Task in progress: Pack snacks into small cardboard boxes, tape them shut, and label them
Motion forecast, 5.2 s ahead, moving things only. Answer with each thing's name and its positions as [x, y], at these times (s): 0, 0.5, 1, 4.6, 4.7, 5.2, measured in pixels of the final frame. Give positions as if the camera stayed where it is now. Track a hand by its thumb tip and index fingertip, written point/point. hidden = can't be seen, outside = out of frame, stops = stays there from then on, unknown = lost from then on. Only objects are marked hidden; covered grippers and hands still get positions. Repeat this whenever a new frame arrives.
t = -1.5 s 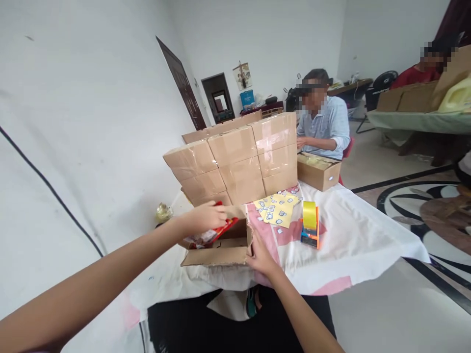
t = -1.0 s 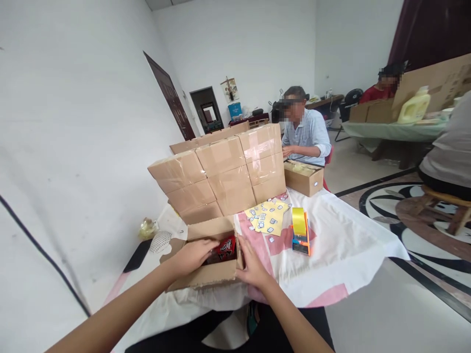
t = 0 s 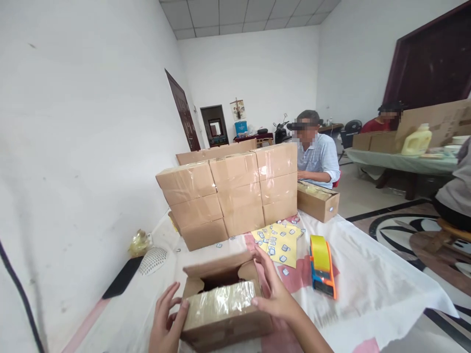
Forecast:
orange and blue tape dispenser with yellow roll: [322, 265] [322, 265] [317, 264] [314, 307] [315, 310] outside
left hand: [184, 301]/[181, 289] [243, 319]/[243, 292] [237, 327]/[240, 301] outside outside outside
right hand: [255, 306]/[256, 252] [301, 277]/[311, 253] [310, 256]/[312, 253] [316, 277]/[308, 281] [306, 286]/[303, 284] [367, 351]/outside

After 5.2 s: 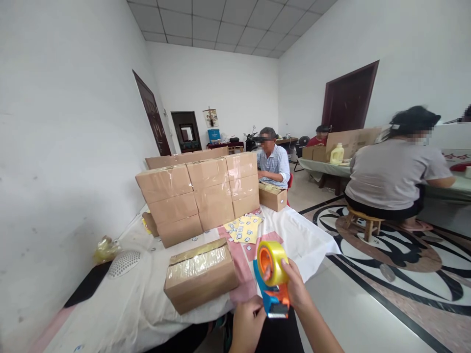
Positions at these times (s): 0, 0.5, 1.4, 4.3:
orange and blue tape dispenser with yellow roll: [272, 277] [285, 229] [268, 227] [268, 227]
strip of clear tape: [263, 310] [241, 296] [240, 264] [194, 257]
left hand: [270, 304]/[269, 315] [239, 288]/[240, 300] [233, 263]/[234, 273] [199, 275]/[202, 263]
right hand: [278, 256]/[270, 265] [288, 219]/[284, 221] [246, 253]/[243, 244] [194, 249]/[188, 244]

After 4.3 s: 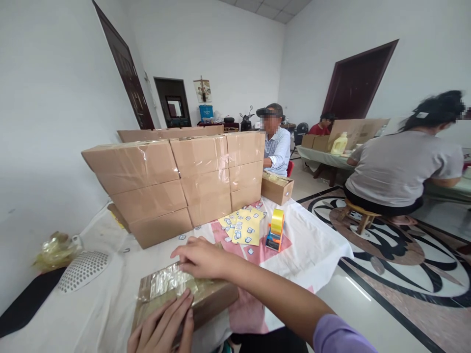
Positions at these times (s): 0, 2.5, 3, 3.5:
right hand: [180, 266]/[172, 259] [247, 224]/[243, 222] [234, 257]/[231, 252] [231, 264]/[229, 260]

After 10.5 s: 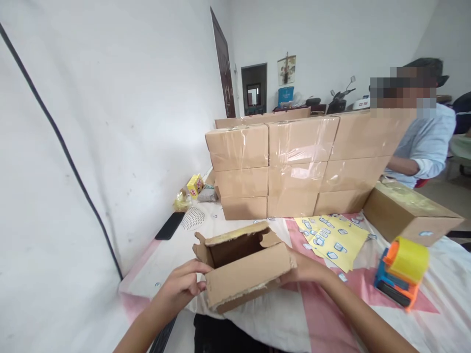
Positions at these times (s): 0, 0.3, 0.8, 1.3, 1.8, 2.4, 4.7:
small cardboard box with torn flaps: [243, 265] [256, 242] [255, 241] [253, 240] [252, 239] [256, 245] [251, 237]
yellow snack box: [195, 184] [195, 184] [196, 180] [184, 170] [191, 173] [236, 215] [240, 229]
left hand: [202, 279]/[189, 298] [191, 216]/[181, 226] [196, 183]/[192, 184] [173, 177]/[171, 174] [171, 193]/[163, 182] [206, 227]/[207, 207] [291, 218]/[282, 213]
right hand: [277, 287]/[264, 245] [273, 263]/[283, 225] unknown

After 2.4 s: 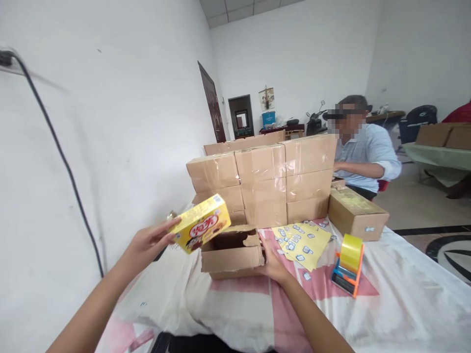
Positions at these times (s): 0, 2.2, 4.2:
small cardboard box with torn flaps: [233, 253] [228, 246] [244, 253]
yellow snack box: [202, 223] [218, 239] [218, 239]
left hand: [177, 233]/[182, 220] [260, 225]/[256, 222] unknown
right hand: [253, 267]/[260, 231] [252, 271]/[258, 231] [272, 250]/[270, 240]

